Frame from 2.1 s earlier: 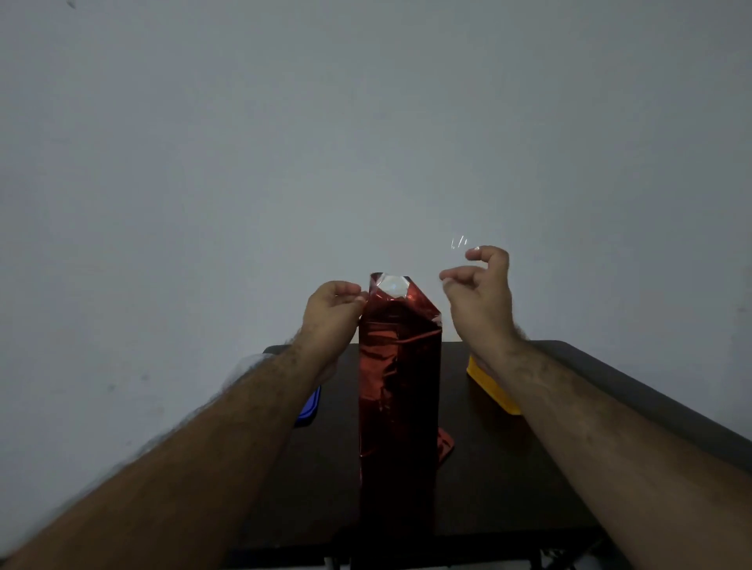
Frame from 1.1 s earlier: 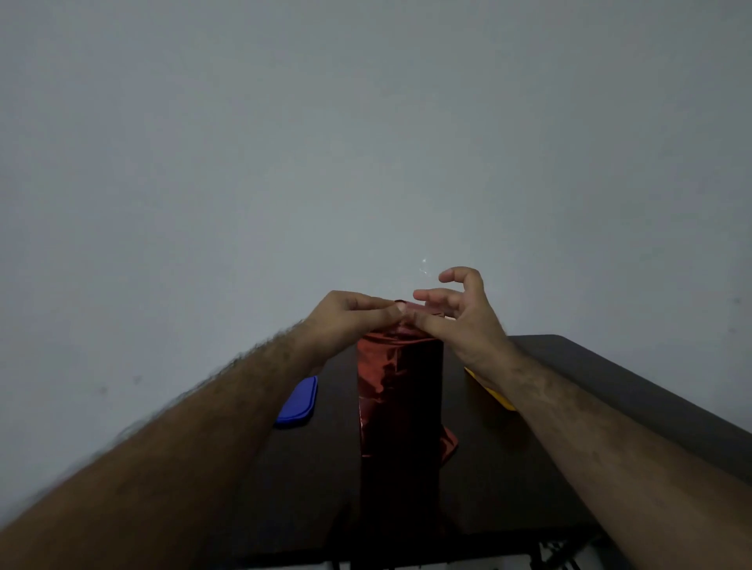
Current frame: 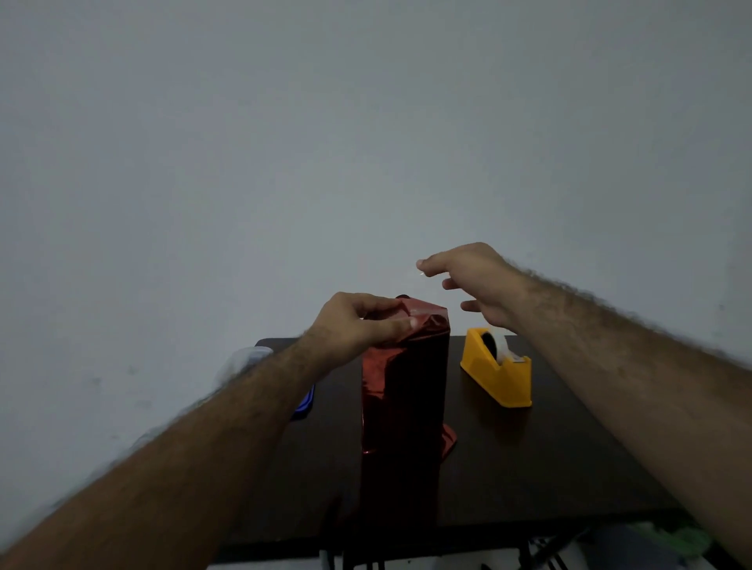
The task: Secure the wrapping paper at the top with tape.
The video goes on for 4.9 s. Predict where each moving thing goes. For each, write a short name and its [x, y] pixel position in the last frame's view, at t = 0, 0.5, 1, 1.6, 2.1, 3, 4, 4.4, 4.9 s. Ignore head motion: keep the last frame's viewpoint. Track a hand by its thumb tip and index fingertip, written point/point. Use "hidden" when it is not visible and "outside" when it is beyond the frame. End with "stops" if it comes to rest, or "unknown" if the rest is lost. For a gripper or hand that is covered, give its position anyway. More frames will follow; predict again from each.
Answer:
box wrapped in red foil paper: [404, 380] [404, 380] [402, 380] [402, 383] [403, 383] [408, 384] [416, 388] [420, 383] [421, 378]
piece of clear tape: [419, 271] [397, 297] [400, 313] [402, 314] [409, 312] [409, 312] hidden hidden hidden
left hand: [413, 321]/[398, 303] [412, 323]/[403, 309] [412, 324]/[403, 307] [415, 325]/[400, 305] [412, 326]/[395, 303] [395, 327]/[386, 310] [373, 301]/[365, 294] [376, 316]/[363, 273] [398, 295]/[409, 290]
right hand: [419, 264]/[421, 267] [404, 290]/[401, 293] [405, 308]/[417, 300] [406, 306]/[433, 298] [434, 285]/[449, 287] [413, 323]/[420, 303] [373, 356]/[448, 287] [413, 362]/[463, 279] [431, 351]/[436, 273]

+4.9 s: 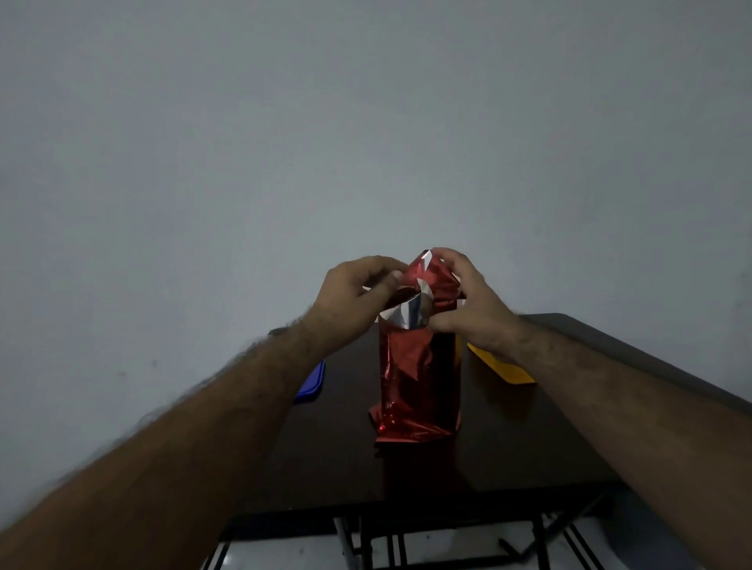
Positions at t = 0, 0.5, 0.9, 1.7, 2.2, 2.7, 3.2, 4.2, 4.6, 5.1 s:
box wrapped in red foil paper: [419, 355] [420, 359] [425, 359] [424, 356] [426, 355] [426, 355] [427, 359] [436, 359] stops
left hand: [393, 275]/[404, 271] [402, 330]/[395, 286] [385, 289]/[390, 291] [388, 273]/[390, 294] [386, 268]/[391, 291] [386, 277]/[381, 272] [403, 282]/[407, 291] [404, 284]/[415, 295] [406, 281]/[415, 295] [410, 283]/[419, 292]
right hand: [429, 329]/[431, 253] [423, 289]/[404, 281] [409, 280]/[397, 263] [421, 270]/[413, 260] [418, 257]/[406, 258] [406, 265]/[407, 254] [407, 249]/[409, 247] [435, 253]/[447, 236] [430, 261]/[439, 245] [474, 232]/[468, 233]

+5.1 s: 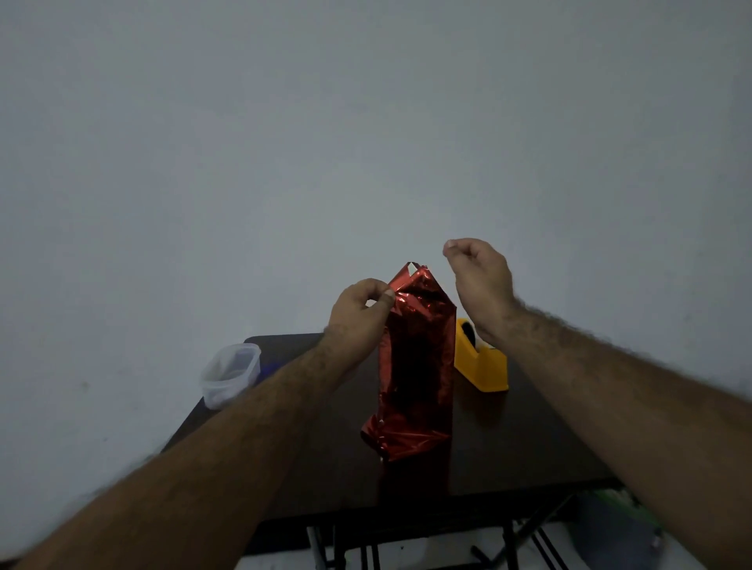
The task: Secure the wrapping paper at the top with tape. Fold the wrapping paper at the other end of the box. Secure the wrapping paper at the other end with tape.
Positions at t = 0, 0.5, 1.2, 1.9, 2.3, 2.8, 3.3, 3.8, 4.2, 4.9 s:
box wrapped in red foil paper: [416, 369] [411, 364] [395, 339] [395, 339] [395, 339] [395, 339] [395, 339] [395, 339] [395, 339] [396, 361]
piece of clear tape: hidden hidden hidden hidden hidden hidden [505, 340] [505, 339] [505, 338] [358, 225]
left hand: [388, 293]/[397, 302] [395, 337]/[367, 289] [430, 380]/[427, 365] [482, 337]/[478, 344] [490, 345]/[487, 347] [496, 351]/[489, 344] [499, 343]/[497, 336] [508, 380]/[496, 372] [507, 340]/[496, 344] [387, 284]/[357, 229]
right hand: [450, 246]/[444, 247] [421, 370]/[438, 315] [468, 367]/[486, 341] [492, 367]/[498, 358] [495, 368]/[500, 357] [496, 368]/[502, 357] [495, 368]/[504, 360] [515, 382]/[503, 360] [525, 371]/[523, 351] [398, 280]/[404, 259]

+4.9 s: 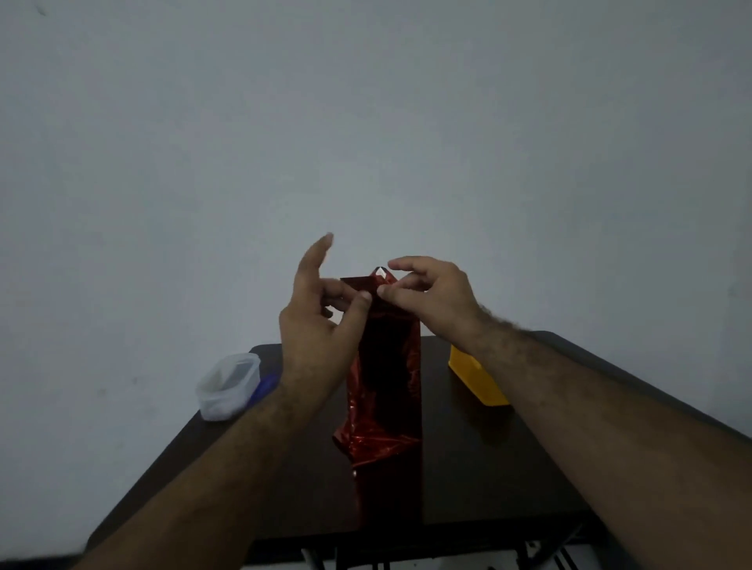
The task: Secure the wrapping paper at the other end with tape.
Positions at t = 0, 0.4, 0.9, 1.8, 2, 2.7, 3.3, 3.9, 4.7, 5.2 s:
piece of clear tape: [330, 234] [289, 224] [314, 232] [298, 249] [293, 254] [293, 255] [345, 262] [367, 298] [376, 303] [376, 305]
left hand: [364, 294]/[329, 238] [370, 294]/[288, 232] [370, 296]/[313, 233] [363, 295]/[301, 251] [365, 303]/[296, 254] [366, 309]/[299, 254] [339, 267]/[344, 264] [353, 296]/[361, 299] [360, 297]/[372, 298] [363, 305]/[373, 307]
right hand: [381, 290]/[390, 266] [384, 283]/[388, 259] [379, 279]/[375, 266] [376, 271]/[394, 282] [382, 277]/[397, 286] [378, 302]/[386, 297] [383, 306]/[399, 294] stops

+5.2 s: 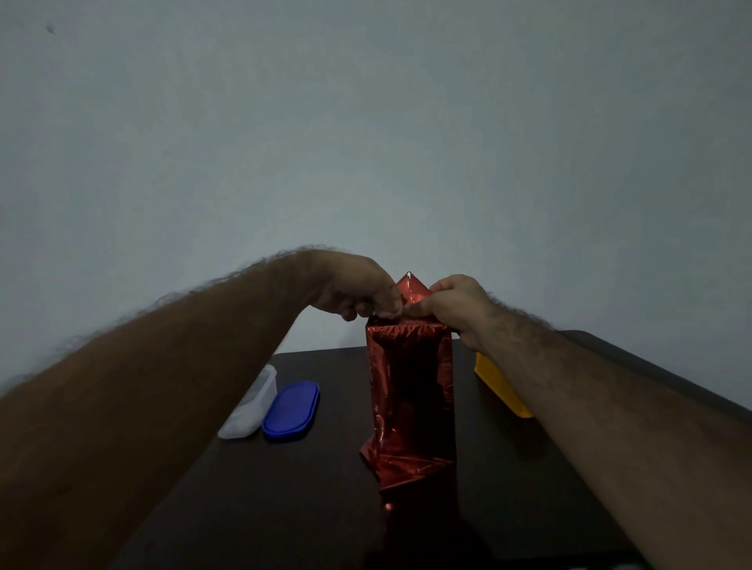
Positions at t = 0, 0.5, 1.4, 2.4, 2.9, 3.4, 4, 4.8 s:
box wrapped in red foil paper: [411, 394] [411, 392] [411, 393] [414, 390] [412, 390] [408, 388] [407, 389] [411, 369]
left hand: [383, 314]/[394, 315] [377, 316]/[375, 316] [375, 319]/[368, 311] [372, 308]/[344, 314] [393, 296]/[373, 295] [365, 332]/[375, 319] [368, 345]/[375, 319] [513, 362]/[521, 370]
right hand: [403, 315]/[424, 299] [402, 314]/[424, 299] [401, 314]/[425, 301] [402, 314]/[425, 299] [423, 287]/[430, 298] [430, 320]/[426, 315] [436, 345]/[425, 307] [517, 397]/[534, 381]

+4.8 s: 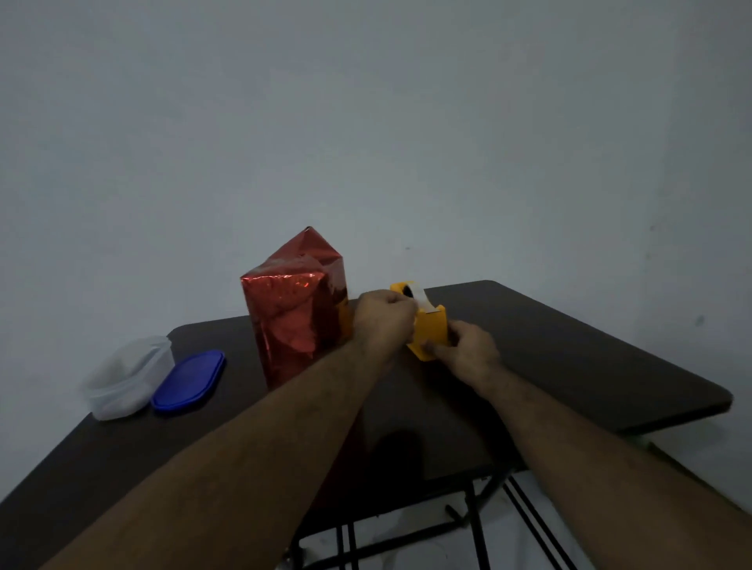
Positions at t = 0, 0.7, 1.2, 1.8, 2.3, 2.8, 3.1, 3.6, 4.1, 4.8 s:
box wrapped in red foil paper: [298, 322] [298, 322] [298, 322] [298, 322] [298, 322] [298, 322] [298, 322] [303, 348] [306, 341] [311, 346]
piece of clear tape: hidden hidden [432, 301] [431, 314] [429, 326] [418, 313] [417, 309] [402, 252] [346, 232] [322, 255]
left hand: [411, 308]/[417, 314] [429, 315]/[418, 310] [430, 302]/[425, 294] [436, 338]/[431, 336] [424, 325]/[423, 329] [416, 311]/[412, 319] [409, 300]/[399, 321] [297, 243]/[302, 238] [314, 265]/[285, 260] [306, 260]/[274, 254]
right hand: [419, 342]/[437, 326] [434, 336]/[444, 325] [436, 338]/[447, 327] [450, 345]/[442, 337] [457, 306]/[455, 322] [418, 310]/[423, 322] [419, 302]/[414, 312] [411, 244]/[404, 249] [352, 226]/[352, 227] [324, 251]/[331, 257]

